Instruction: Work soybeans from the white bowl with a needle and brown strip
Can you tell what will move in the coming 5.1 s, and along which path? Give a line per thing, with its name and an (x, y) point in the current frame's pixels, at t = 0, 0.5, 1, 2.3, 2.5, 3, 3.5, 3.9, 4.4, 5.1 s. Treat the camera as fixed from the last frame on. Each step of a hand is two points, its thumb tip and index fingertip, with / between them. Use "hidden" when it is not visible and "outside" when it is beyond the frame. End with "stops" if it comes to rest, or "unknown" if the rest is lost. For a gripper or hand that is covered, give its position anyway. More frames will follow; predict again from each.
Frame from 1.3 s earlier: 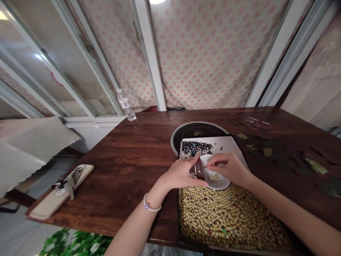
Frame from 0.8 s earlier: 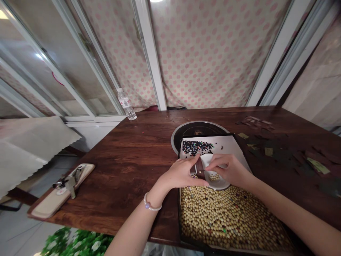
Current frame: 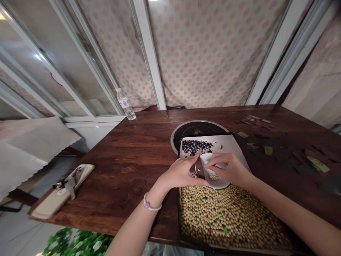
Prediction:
right hand: (209, 167)/(204, 169) (209, 166)/(204, 172) (211, 165)/(206, 168) (212, 168)/(208, 169) (211, 167)/(207, 168) (209, 167)/(205, 171) (210, 170)/(208, 174) (211, 170)/(210, 175) (210, 168)/(208, 173) (208, 164)/(206, 170)

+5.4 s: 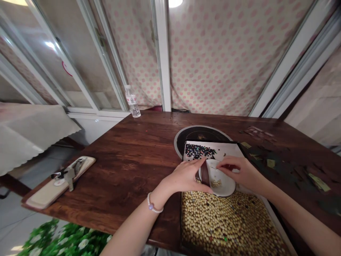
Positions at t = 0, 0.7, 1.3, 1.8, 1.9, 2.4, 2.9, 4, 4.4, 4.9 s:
brown strip: (205, 174) hidden hidden hidden hidden hidden (202, 161) stops
thin metal needle: (215, 168) (220, 173) (223, 176) (225, 175) (226, 172) (234, 164) (230, 167) (226, 180) stops
left hand: (214, 197)/(209, 157) (215, 174)/(217, 169) (219, 178)/(222, 178) (221, 175)/(225, 176) (219, 173)/(224, 174) (214, 173)/(214, 170) (208, 210)/(212, 221) (221, 183)/(225, 166) (223, 184)/(227, 173) (217, 184)/(229, 176)
right hand: (220, 171)/(217, 173) (226, 172)/(224, 176) (229, 176)/(228, 180) (233, 176)/(230, 178) (236, 173)/(233, 176) (243, 165)/(241, 169) (240, 168)/(237, 171) (233, 190)/(236, 190) (231, 190)/(236, 191) (229, 189)/(232, 189)

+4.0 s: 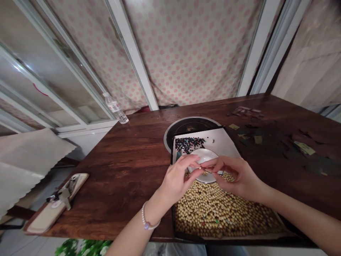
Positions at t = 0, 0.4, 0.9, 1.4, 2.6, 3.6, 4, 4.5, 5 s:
small yellow soybean: (201, 168) (201, 168) hidden hidden (206, 170) (207, 164) (207, 166) (210, 170) (208, 169)
left hand: (202, 173)/(199, 157) (203, 175)/(203, 163) (200, 175)/(207, 165) (198, 172)/(208, 164) (205, 175)/(206, 159) (210, 175)/(205, 159) (206, 169)/(205, 164) (208, 172)/(210, 177) (207, 172)/(207, 178)
right hand: (213, 178)/(215, 177) (212, 178)/(216, 178) (210, 177)/(213, 177) (211, 177)/(212, 178) (213, 173)/(212, 176) (214, 167)/(209, 169) (215, 166)/(209, 167) (217, 172)/(214, 174) (216, 171)/(214, 173)

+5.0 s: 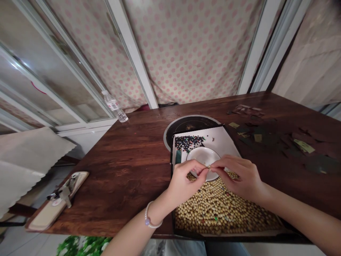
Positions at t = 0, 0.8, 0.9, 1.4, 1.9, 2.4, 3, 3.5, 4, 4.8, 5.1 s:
brown strip: (178, 156) (178, 156) (178, 156) (178, 156) (178, 164) (178, 152) (189, 166) (189, 168) (185, 166) (186, 166) (189, 163)
thin metal needle: (208, 167) (206, 163) (207, 164) (207, 157) (204, 159) (203, 159) (201, 162) (199, 165) (199, 170) (198, 169) (199, 165)
left hand: (207, 170)/(206, 176) (202, 166)/(202, 172) (203, 167)/(202, 174) (188, 183)/(186, 148) (182, 175)/(185, 155) (179, 156)/(181, 156) (188, 158)/(189, 153) (188, 163)/(190, 156) (191, 180)/(193, 156) (193, 175)/(192, 157) (197, 176)/(192, 153)
right hand: (215, 169)/(213, 171) (213, 161)/(211, 164) (214, 161)/(212, 164) (213, 156)/(213, 158) (211, 158)/(211, 160) (211, 157)/(210, 160) (207, 161)/(206, 164) (206, 164)/(205, 167) (204, 169)/(204, 173) (205, 168)/(205, 172) (206, 166)/(205, 168)

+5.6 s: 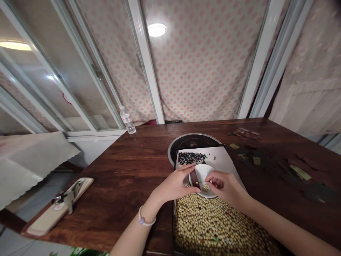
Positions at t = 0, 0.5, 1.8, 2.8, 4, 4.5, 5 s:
thin metal needle: (201, 182) (202, 183) (203, 183) (204, 186) (204, 185) (204, 186) (202, 175)

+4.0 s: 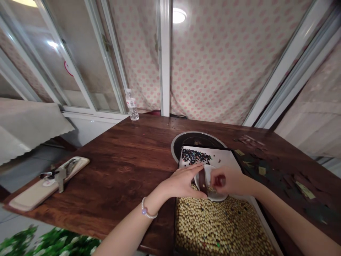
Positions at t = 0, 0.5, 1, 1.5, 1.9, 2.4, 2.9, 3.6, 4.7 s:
thin metal needle: (208, 185) (208, 186) (207, 174) (206, 170) (206, 184) (204, 183) (204, 181) (216, 174) (225, 183)
right hand: (215, 186)/(212, 187) (215, 185)/(213, 187) (216, 180)/(213, 182) (214, 181)/(211, 183) (215, 183)/(213, 186) (214, 183)/(212, 186) (214, 182)/(212, 184) (225, 178)/(220, 179) (236, 196)/(233, 192)

